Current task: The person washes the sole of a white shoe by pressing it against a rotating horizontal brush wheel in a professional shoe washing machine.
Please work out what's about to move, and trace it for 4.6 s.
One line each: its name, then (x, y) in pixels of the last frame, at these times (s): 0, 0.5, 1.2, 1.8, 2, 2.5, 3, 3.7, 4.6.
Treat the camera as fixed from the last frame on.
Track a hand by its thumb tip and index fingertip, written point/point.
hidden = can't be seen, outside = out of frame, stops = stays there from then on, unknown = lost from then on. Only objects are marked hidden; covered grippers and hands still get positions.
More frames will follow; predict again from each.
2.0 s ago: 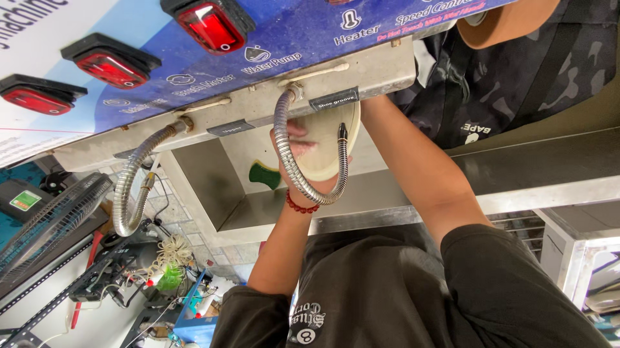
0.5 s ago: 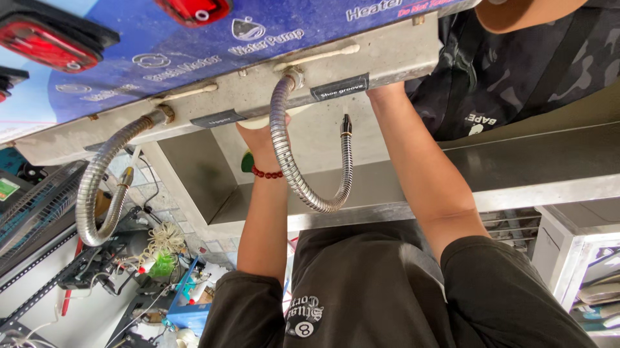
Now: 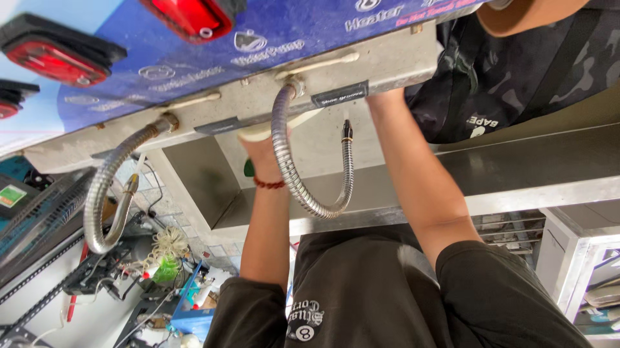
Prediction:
white sneaker with black trim: (276, 127) (287, 121) (291, 115) (293, 121) (290, 125) (287, 123) (270, 130) stops
left hand: (289, 118)/(261, 92) (272, 121)/(235, 96) (293, 121)/(249, 86) (295, 134)/(248, 98) (288, 138)/(240, 103) (284, 143)/(224, 106) (253, 170)/(209, 134) (241, 179)/(195, 141) (238, 171)/(206, 131)
right hand: (387, 40)/(375, 25) (395, 33)/(388, 14) (393, 4)/outside (392, 5)/outside (383, 14)/outside (363, 12)/outside (346, 27)/(340, 11) (348, 36)/(346, 18) (360, 44)/(364, 26)

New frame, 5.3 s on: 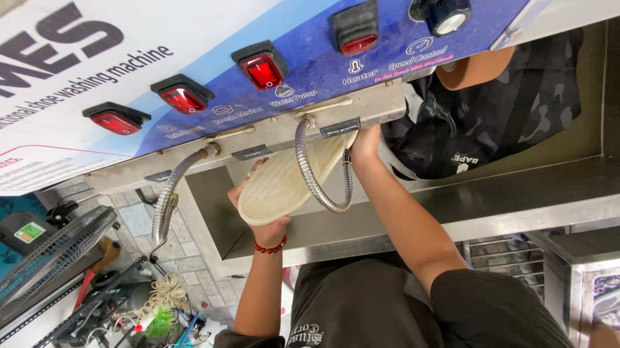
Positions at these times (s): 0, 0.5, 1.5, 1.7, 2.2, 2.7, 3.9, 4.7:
white sneaker with black trim: (299, 171) (296, 166) (285, 175) (277, 179) (290, 173) (295, 171) (301, 165) (303, 166)
left hand: (286, 221)/(249, 183) (282, 203)/(248, 166) (280, 210)/(240, 189) (265, 210)/(229, 192) (285, 210)/(247, 188) (290, 202)/(254, 181) (275, 203)/(249, 178) (303, 211)/(262, 189)
right hand: (373, 108)/(360, 100) (367, 96)/(359, 84) (350, 97)/(336, 88) (313, 116)/(312, 106) (345, 94)/(333, 88) (359, 97)/(345, 87) (368, 112)/(351, 107) (366, 100)/(360, 87)

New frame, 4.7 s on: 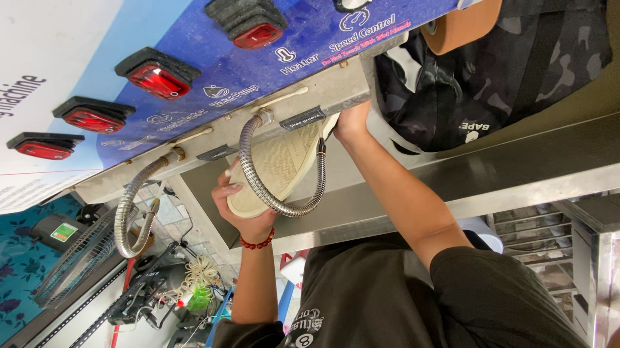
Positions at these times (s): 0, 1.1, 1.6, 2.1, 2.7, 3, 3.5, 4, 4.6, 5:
white sneaker with black trim: (285, 158) (274, 165) (275, 161) (274, 157) (281, 156) (295, 152) (273, 159) (293, 153) (276, 155) (277, 154)
left hand: (282, 207)/(239, 187) (264, 215)/(224, 191) (254, 203)/(221, 179) (256, 197)/(222, 173) (265, 197)/(226, 166) (290, 184)/(246, 157) (250, 192)/(221, 169) (285, 178)/(247, 166) (262, 169)/(231, 164) (267, 178)/(232, 168)
right hand: (350, 77)/(344, 62) (340, 87)/(334, 77) (345, 82)/(340, 70) (351, 81)/(346, 68) (363, 80)/(354, 67) (379, 67)/(362, 51) (353, 81)/(355, 66) (364, 62)/(359, 49) (334, 66)/(327, 56) (334, 68)/(326, 61)

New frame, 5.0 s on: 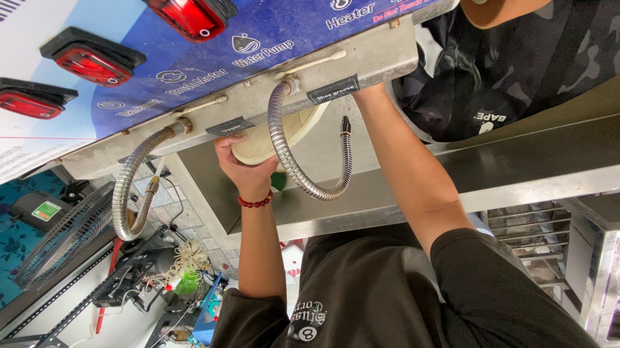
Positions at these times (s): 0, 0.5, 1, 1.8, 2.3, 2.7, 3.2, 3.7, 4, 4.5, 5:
white sneaker with black trim: (289, 127) (295, 122) (302, 126) (288, 135) (306, 129) (298, 124) (292, 124) (294, 128) (297, 135) (284, 144) (315, 148)
left hand: (279, 152)/(240, 139) (296, 146)/(256, 126) (304, 146)/(260, 129) (283, 172)/(239, 154) (303, 153)/(255, 118) (296, 136)/(247, 112) (287, 130)/(239, 111) (297, 143)/(245, 129) (299, 162)/(250, 146) (282, 171)/(235, 160) (301, 200)/(266, 177)
right hand: (356, 35)/(346, 27) (374, 26)/(361, 22) (394, 34)/(380, 30) (353, 46)/(359, 28) (406, 32)/(388, 24) (399, 37)/(382, 31) (394, 42)/(379, 38) (385, 44)/(371, 41) (375, 44)/(359, 40) (359, 57)/(349, 44) (381, 69)/(370, 59)

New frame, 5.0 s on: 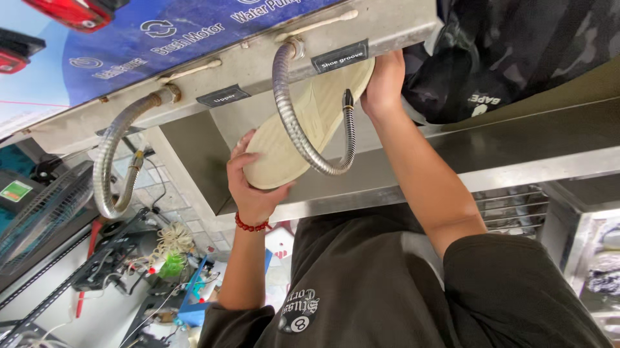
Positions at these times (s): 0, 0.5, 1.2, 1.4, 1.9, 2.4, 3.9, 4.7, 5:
white sneaker with black trim: (310, 124) (326, 195) (293, 133) (280, 107) (315, 62) (325, 64) (339, 72) (355, 58) (353, 58)
left hand: (295, 180)/(257, 154) (304, 237)/(259, 214) (277, 186)/(236, 144) (236, 146)/(219, 114) (247, 45)/(259, 20) (241, 38)/(255, 13) (247, 45)/(263, 23) (257, 55)/(274, 27) (255, 55)/(269, 27)
right hand: (382, 41)/(370, 29) (410, 117)/(386, 119) (361, 59)/(343, 48) (342, 85)/(334, 56) (302, 83)/(318, 47) (291, 71)/(303, 42) (319, 91)/(343, 55) (321, 70)/(334, 46) (315, 70)/(336, 42)

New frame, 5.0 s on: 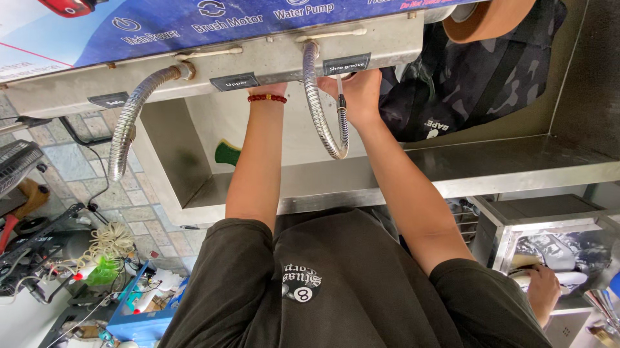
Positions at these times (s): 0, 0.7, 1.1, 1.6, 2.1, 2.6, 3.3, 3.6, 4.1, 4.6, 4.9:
white sneaker with black trim: (341, 76) hidden hidden (308, 83) (306, 88) (307, 93) (337, 81) (339, 83) (341, 81) (367, 80) (348, 80)
left hand: (243, 58)/(261, 35) (242, 32)/(274, 26) (241, 35)/(267, 24) (240, 38)/(266, 27) (240, 50)/(261, 36) (230, 66)/(249, 49) (242, 43)/(280, 37) (241, 39)/(277, 34) (242, 50)/(275, 43) (272, 54)/(301, 47) (253, 54)/(278, 45)
right hand: (314, 81)/(335, 59) (304, 81)/(331, 65) (312, 74)/(336, 60) (308, 75)/(328, 68) (313, 80)/(334, 75) (308, 79)/(331, 72) (323, 69)/(343, 57) (317, 77)/(342, 66) (325, 72)/(351, 63) (349, 76)/(382, 52) (332, 70)/(356, 56)

